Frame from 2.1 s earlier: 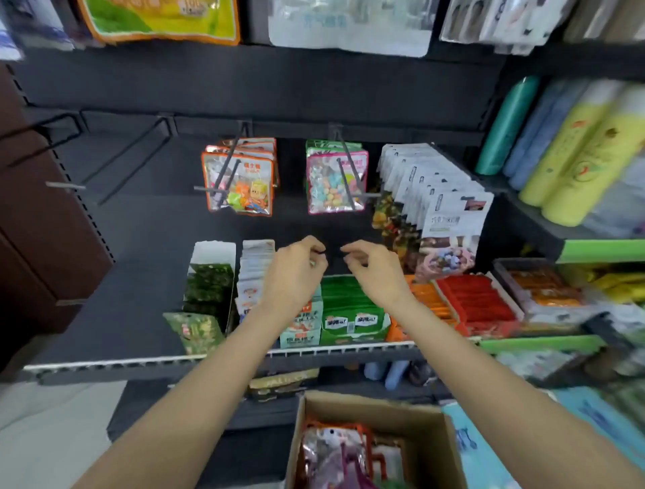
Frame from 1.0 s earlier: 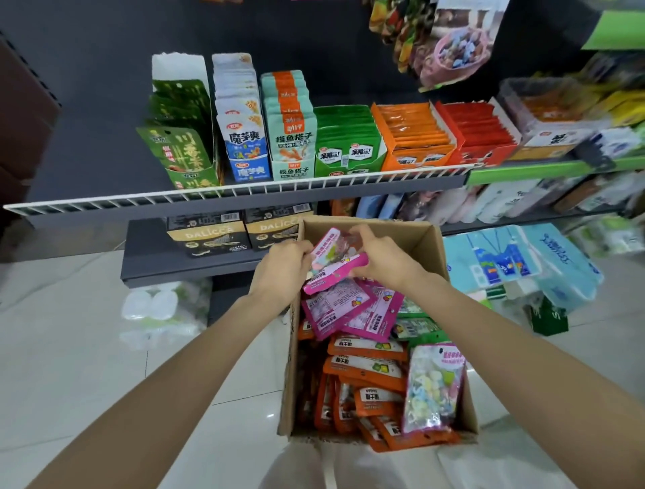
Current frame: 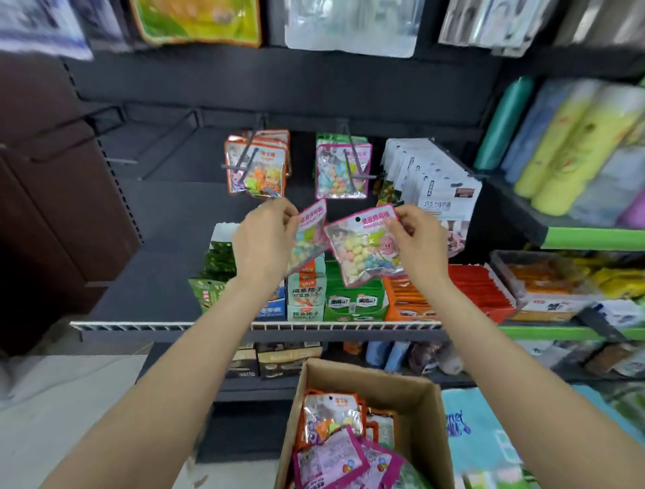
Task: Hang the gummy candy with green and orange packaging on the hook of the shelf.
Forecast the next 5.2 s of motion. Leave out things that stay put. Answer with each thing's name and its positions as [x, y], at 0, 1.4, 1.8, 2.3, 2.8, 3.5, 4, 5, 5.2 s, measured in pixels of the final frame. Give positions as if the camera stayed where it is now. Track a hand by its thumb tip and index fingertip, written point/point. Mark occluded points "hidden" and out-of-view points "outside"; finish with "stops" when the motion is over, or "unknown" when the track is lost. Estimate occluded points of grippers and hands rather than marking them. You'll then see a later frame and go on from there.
pink pastel candy bag: [365, 245] [346, 175] [351, 162] [351, 162] [351, 162] hidden hidden hidden hidden
pink pastel candy bag: [307, 237] [311, 208] [331, 235] [354, 222] [353, 210] [344, 179] [346, 173] stops
pink pastel candy bag: [375, 466] [375, 466] [375, 466] [375, 466] [375, 466] [375, 466] [375, 466] [355, 454] [362, 406]
pink pastel candy bag: [330, 462] [330, 462] [330, 462] [330, 462] [330, 462] [330, 462] [330, 462] [313, 452] [316, 391]
left hand: [292, 211]/[293, 214] [302, 175]/[301, 177] [332, 199]/[331, 202] [330, 190]/[330, 189] [330, 178]/[330, 177] [322, 160]/[323, 153] [325, 304]/[326, 291] [303, 420]/[302, 416] [308, 354]/[313, 349]
right hand: [386, 216]/[384, 219] [373, 158]/[375, 163] [376, 182]/[369, 173] [375, 191]/[374, 192] [376, 180]/[372, 171] [367, 166]/[364, 146] [372, 320]/[365, 306] [372, 422]/[374, 423] [377, 371]/[380, 374]

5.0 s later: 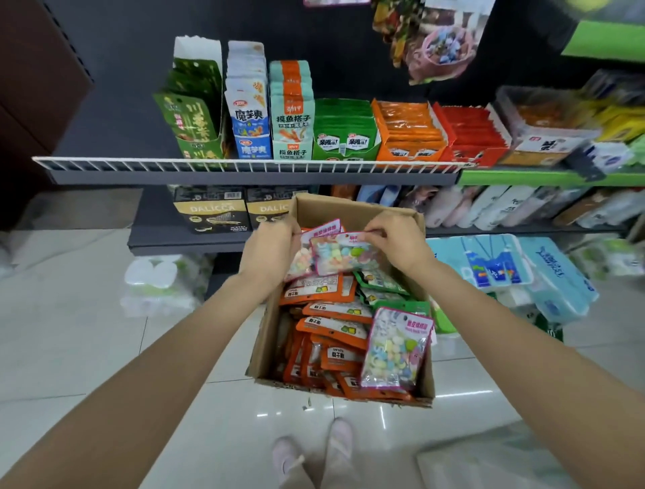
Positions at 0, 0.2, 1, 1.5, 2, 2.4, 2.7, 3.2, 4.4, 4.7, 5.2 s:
pink pastel candy bag: [344, 253] [353, 200] outside outside outside outside outside outside hidden hidden hidden
pink pastel candy bag: [305, 252] [307, 189] outside outside [290, 9] [331, 19] [346, 7] [344, 3] outside stops
green gummy candy bag: [378, 279] [378, 279] [378, 279] [378, 279] [378, 279] [378, 279] [378, 279] [378, 279] [378, 279] [378, 279] [374, 266]
left hand: [295, 230]/[294, 230] [298, 158]/[302, 157] outside outside outside outside outside outside [340, 143]/[337, 143] [355, 265]/[347, 253] [343, 299]/[366, 292]
right hand: [360, 234]/[362, 236] [368, 178]/[370, 184] outside outside outside outside outside outside [381, 181]/[371, 181] [375, 288]/[377, 262] [381, 266]/[376, 262]

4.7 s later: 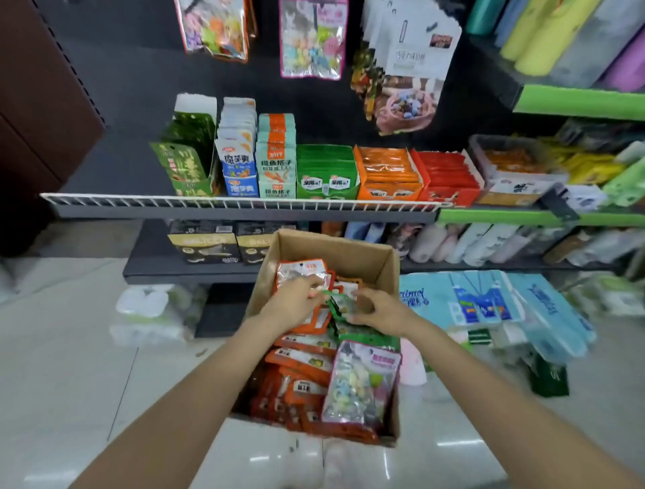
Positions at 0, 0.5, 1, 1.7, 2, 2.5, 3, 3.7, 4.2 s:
green gummy candy bag: [346, 313] [347, 295] [344, 297] [291, 269] [283, 235] [289, 197] [273, 153] [250, 90] [258, 81]
green gummy candy bag: [361, 334] [361, 334] [356, 308] [348, 266] [345, 246] [337, 197] [331, 120] [313, 42] [312, 48]
left hand: [326, 293]/[321, 282] [315, 327]/[339, 321] [320, 277]/[316, 283] [265, 261]/[268, 255] [268, 211]/[269, 211] [305, 149]/[310, 147] [275, 97]/[265, 122] [233, 38]/[237, 43] [247, 30]/[247, 32]
right hand: [346, 317]/[351, 292] [354, 295]/[351, 291] [357, 284]/[350, 286] [349, 267]/[350, 273] [346, 215]/[345, 223] [326, 142]/[323, 145] [356, 134]/[355, 128] [327, 3]/[323, 14] [325, 8]/[324, 14]

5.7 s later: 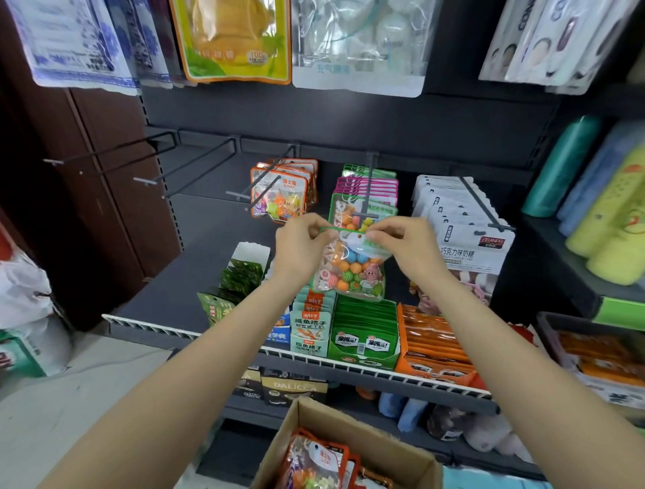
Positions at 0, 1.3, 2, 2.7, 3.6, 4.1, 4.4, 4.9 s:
green gummy candy bag: [351, 264] [358, 230] stops
orange gummy candy bag: [313, 465] [313, 465] [313, 465] [324, 481] [292, 350] [218, 287] [233, 248] [231, 238]
orange gummy candy bag: hidden hidden outside outside [185, 416] [102, 310] [120, 252] [148, 239]
left hand: [333, 227]/[332, 229] [336, 198]/[333, 192] [319, 400]/[325, 391] [280, 459]/[279, 468] [233, 311]/[240, 316] [164, 242]/[164, 252] [162, 211]/[171, 214] [180, 203]/[189, 205]
right hand: [366, 233]/[363, 231] [385, 200]/[382, 199] [353, 421]/[348, 415] [346, 463]/[343, 468] [329, 309]/[314, 307] [250, 246]/[238, 245] [259, 216]/[254, 223] [258, 207]/[255, 212]

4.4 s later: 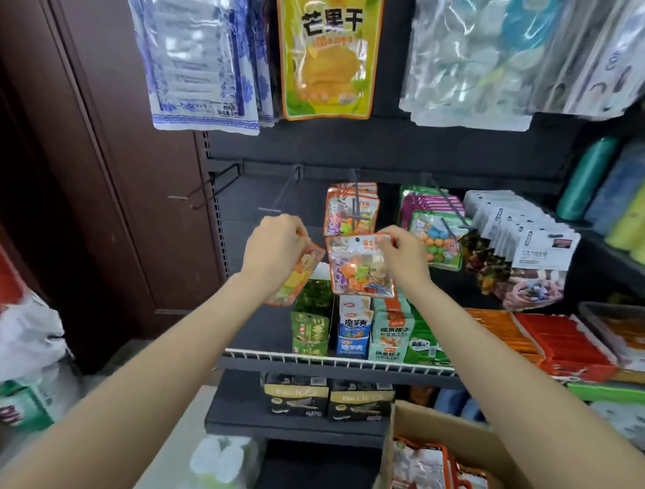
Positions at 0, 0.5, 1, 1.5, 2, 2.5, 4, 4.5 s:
orange gummy candy bag: [360, 265] [349, 255] [354, 244] [350, 221] [355, 215] [355, 215] hidden hidden
orange gummy candy bag: [297, 274] [301, 264] [312, 257] [318, 263] [347, 263] [365, 261] [355, 221] [355, 218]
left hand: [302, 236]/[306, 238] [302, 228]/[305, 230] [305, 221]/[312, 221] [318, 227]/[322, 229] [352, 235]/[346, 226] [340, 254]/[335, 252] [334, 231]/[343, 204] [370, 307]/[373, 298]
right hand: [380, 234]/[372, 241] [371, 227]/[364, 231] [375, 215]/[370, 216] [372, 200]/[379, 202] [362, 252]/[360, 253] [385, 256]/[384, 262] [360, 234]/[368, 198] [410, 318]/[398, 311]

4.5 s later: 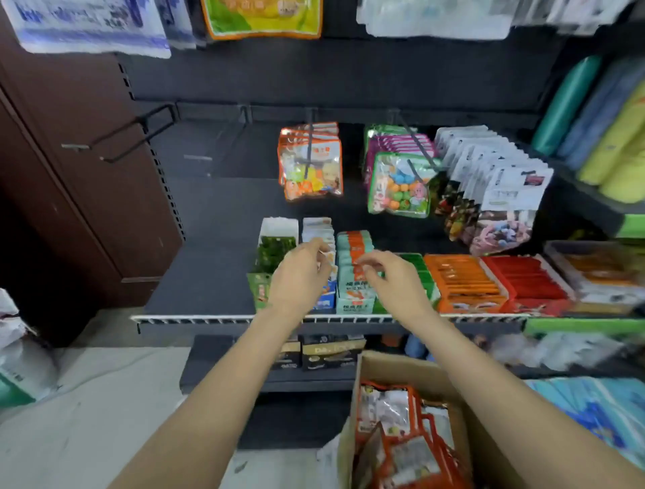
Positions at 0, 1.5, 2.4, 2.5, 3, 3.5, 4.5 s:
orange gummy candy bag: hidden [415, 328] [296, 200] [298, 197] [301, 168] [292, 149] [292, 149]
orange gummy candy bag: hidden [316, 328] [237, 210] [237, 208] [246, 208] [274, 229] [303, 203]
left hand: [323, 257]/[326, 247] [301, 269]/[307, 266] [215, 164]/[230, 155] [216, 160]/[230, 153] [230, 159]/[244, 156] [279, 177]/[285, 182] [277, 195]/[271, 166]
right hand: [366, 265]/[355, 259] [421, 269]/[411, 279] [330, 162]/[323, 174] [332, 161]/[326, 176] [331, 140]/[333, 149] [311, 175]/[302, 182] [324, 191]/[322, 158]

